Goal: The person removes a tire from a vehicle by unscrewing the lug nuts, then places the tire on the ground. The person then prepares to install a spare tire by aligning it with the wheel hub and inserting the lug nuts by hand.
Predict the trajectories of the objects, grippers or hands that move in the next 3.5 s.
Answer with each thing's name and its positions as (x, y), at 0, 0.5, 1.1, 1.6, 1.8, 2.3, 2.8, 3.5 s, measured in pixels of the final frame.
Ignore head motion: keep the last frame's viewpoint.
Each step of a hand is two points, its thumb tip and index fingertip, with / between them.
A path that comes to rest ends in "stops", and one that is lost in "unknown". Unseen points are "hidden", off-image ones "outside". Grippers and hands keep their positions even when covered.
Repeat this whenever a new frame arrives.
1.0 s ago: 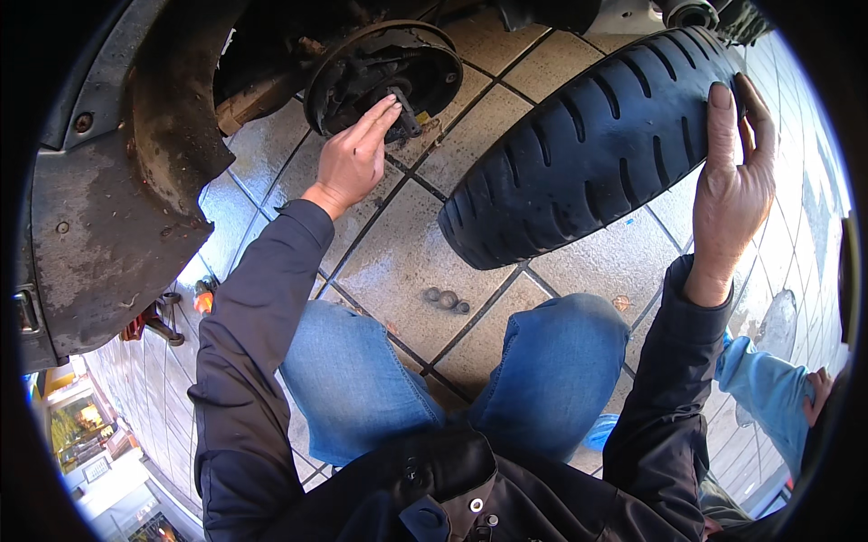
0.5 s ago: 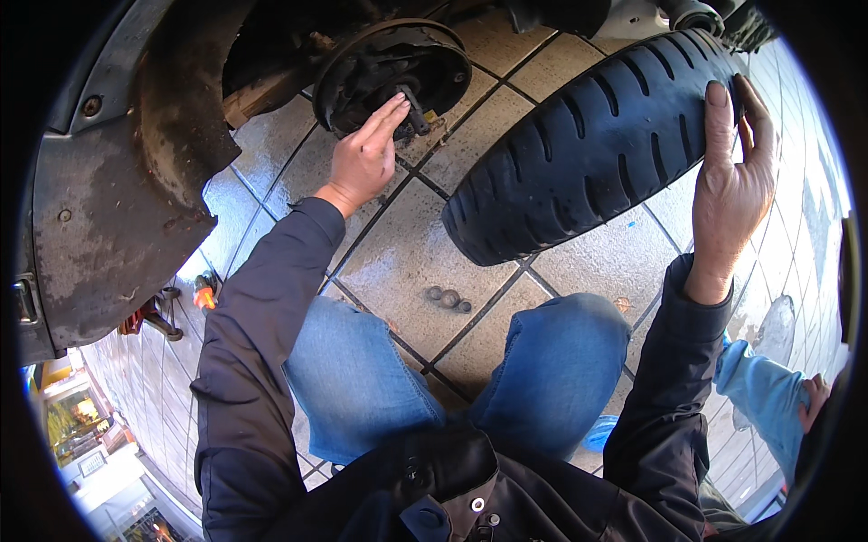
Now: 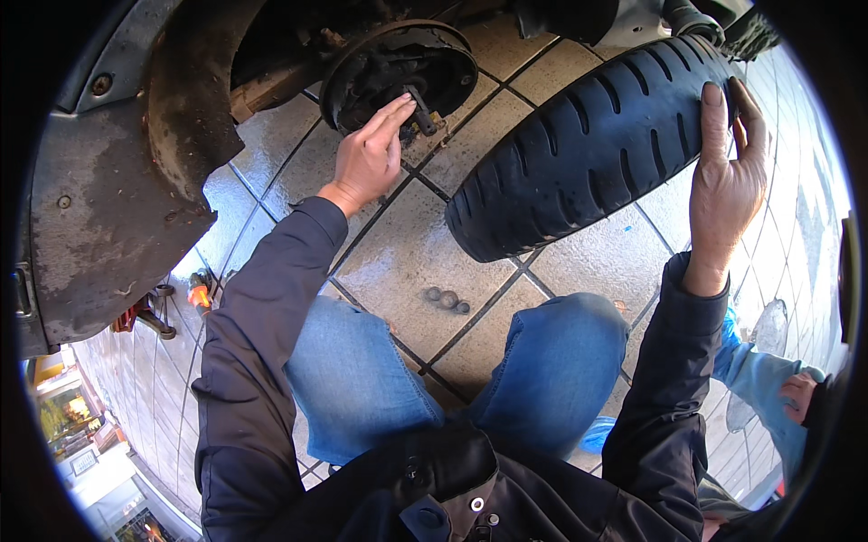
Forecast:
black tire on a spoked metal rim: (597, 146) (596, 150) (553, 176) (549, 147) (534, 139) (515, 124) (531, 140) (525, 140)
left hand: (392, 132)/(415, 102) (402, 138)/(411, 114) (529, 199)/(493, 92) (462, 183)/(428, 94) (433, 183)/(405, 99) (400, 195)/(371, 109) (430, 201)/(393, 108) (435, 209)/(395, 113)
right hand: (690, 105)/(721, 87) (692, 109)/(724, 92) (655, 41)/(702, 47) (709, 127)/(691, 122) (638, 167)/(626, 167) (563, 192)/(569, 162) (553, 186)/(563, 144) (579, 167)/(568, 154)

